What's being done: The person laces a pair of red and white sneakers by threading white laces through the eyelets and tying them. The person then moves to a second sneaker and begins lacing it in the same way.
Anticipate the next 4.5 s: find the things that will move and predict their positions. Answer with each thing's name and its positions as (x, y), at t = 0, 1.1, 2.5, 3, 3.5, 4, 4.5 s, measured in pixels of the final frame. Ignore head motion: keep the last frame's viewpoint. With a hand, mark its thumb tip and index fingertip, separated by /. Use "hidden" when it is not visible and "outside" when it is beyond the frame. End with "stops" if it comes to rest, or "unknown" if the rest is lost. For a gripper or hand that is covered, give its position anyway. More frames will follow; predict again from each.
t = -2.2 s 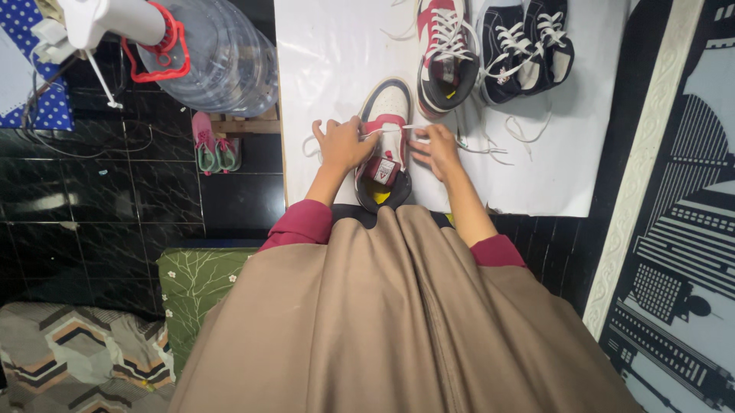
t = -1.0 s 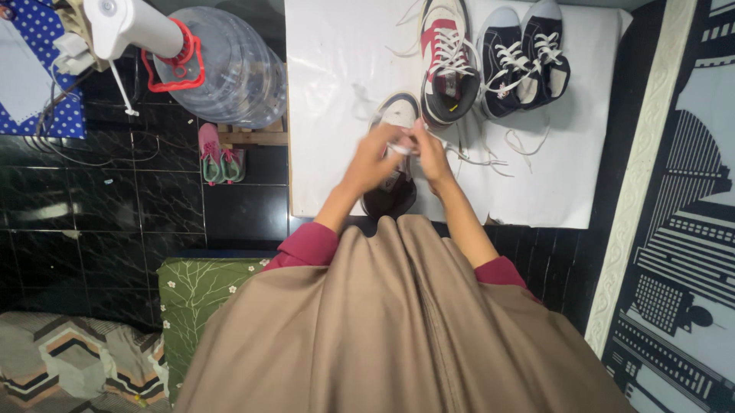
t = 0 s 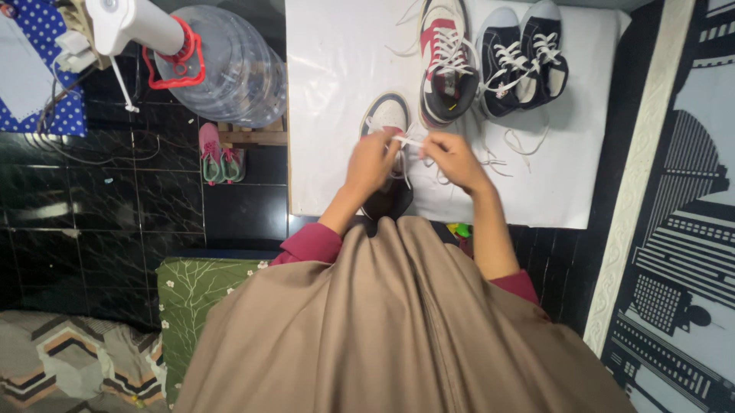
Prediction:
white shoelace: (408, 142) (423, 141) (426, 167) (427, 168) (429, 170) (430, 167) (427, 160)
left hand: (400, 138)/(401, 129) (411, 181)/(419, 178) (369, 144)/(368, 140) (371, 144)/(369, 141) (370, 145)/(370, 141) (372, 144)/(370, 141) (373, 133)/(370, 135)
right hand: (426, 148)/(423, 159) (430, 84)/(424, 77) (380, 140)/(390, 135) (380, 141)/(392, 135) (378, 141)/(390, 137) (382, 145)/(382, 131) (380, 139)/(383, 129)

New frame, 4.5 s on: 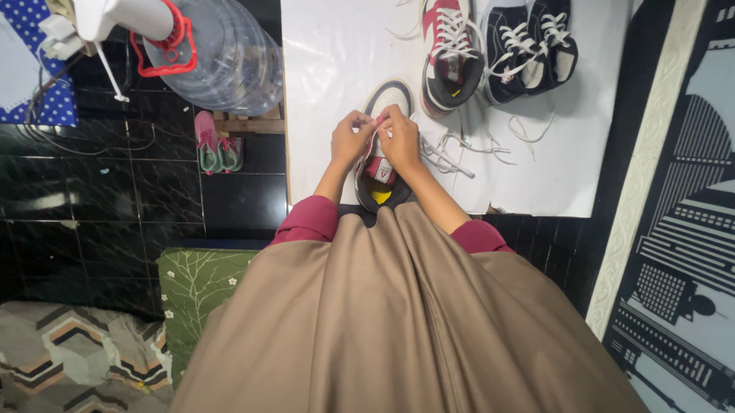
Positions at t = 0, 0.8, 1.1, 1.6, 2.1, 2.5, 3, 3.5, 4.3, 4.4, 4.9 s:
white shoelace: (430, 149) (386, 129) (395, 134) (391, 133) (397, 133) (393, 132) (394, 130) (390, 130) (378, 128) (376, 128) (395, 133)
left hand: (374, 122)/(370, 123) (346, 129)/(339, 110) (374, 126)/(365, 125) (308, 146)/(300, 148) (361, 129)/(356, 126) (302, 142)/(296, 145) (357, 123)/(349, 121) (338, 141)/(336, 119) (298, 130)/(299, 132) (322, 135)/(310, 129) (362, 125)/(360, 122)
right hand: (381, 128)/(384, 118) (383, 136)/(384, 119) (395, 159)/(409, 123) (402, 160)/(421, 125) (400, 159)/(416, 125) (402, 160)/(423, 126) (402, 157)/(424, 125) (401, 155)/(421, 134) (403, 154)/(423, 131) (401, 152)/(419, 128) (400, 154)/(413, 135)

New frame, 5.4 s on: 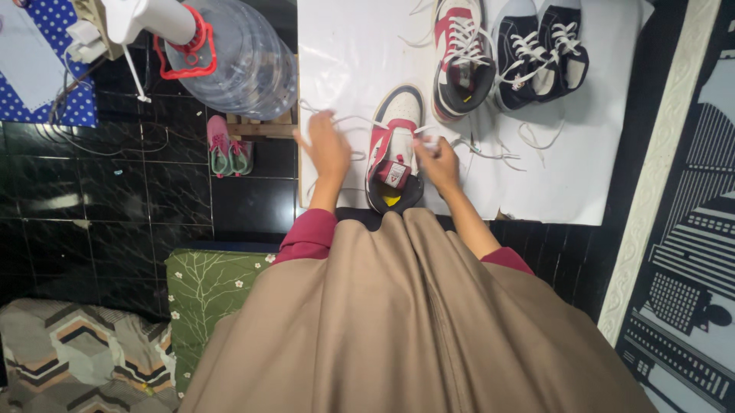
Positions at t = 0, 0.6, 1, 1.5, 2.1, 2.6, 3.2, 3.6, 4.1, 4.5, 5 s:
white shoelace: (390, 128) (418, 133) (413, 134) (396, 135) (402, 133) (407, 134) (415, 124) (427, 123) (416, 128) (419, 133) (404, 125)
left hand: (339, 131)/(334, 116) (386, 131)/(380, 133) (380, 129)/(374, 133) (336, 127)/(341, 130) (393, 131)/(375, 138) (397, 134)/(376, 138) (431, 134)/(434, 135) (414, 122)/(417, 137) (396, 93)/(413, 101) (402, 107)/(419, 110) (333, 137)/(321, 141)
right hand: (421, 148)/(428, 145) (431, 137)/(437, 125) (408, 146)/(422, 135) (411, 147)/(424, 139) (420, 137)/(423, 136) (422, 136)/(422, 132) (422, 114)/(415, 107) (451, 108)/(451, 98) (450, 119)/(445, 115) (420, 134)/(410, 144) (486, 170)/(494, 180)

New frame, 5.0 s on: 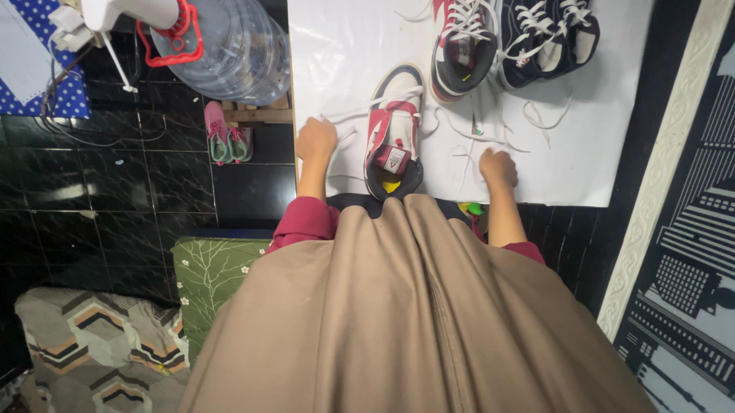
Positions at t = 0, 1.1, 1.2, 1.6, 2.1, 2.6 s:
white shoelace: (402, 103) (419, 115) (419, 115) (410, 114) (407, 112) (382, 114)
left hand: (328, 118)/(315, 123) (411, 132)/(408, 103) (409, 132)/(407, 104) (366, 108)/(343, 89) (383, 127)/(377, 119) (376, 123)/(378, 113)
right hand: (488, 149)/(497, 159) (448, 117)/(454, 119) (456, 115)/(462, 118) (460, 136)/(460, 135) (448, 115)/(449, 115) (394, 122)/(395, 119)

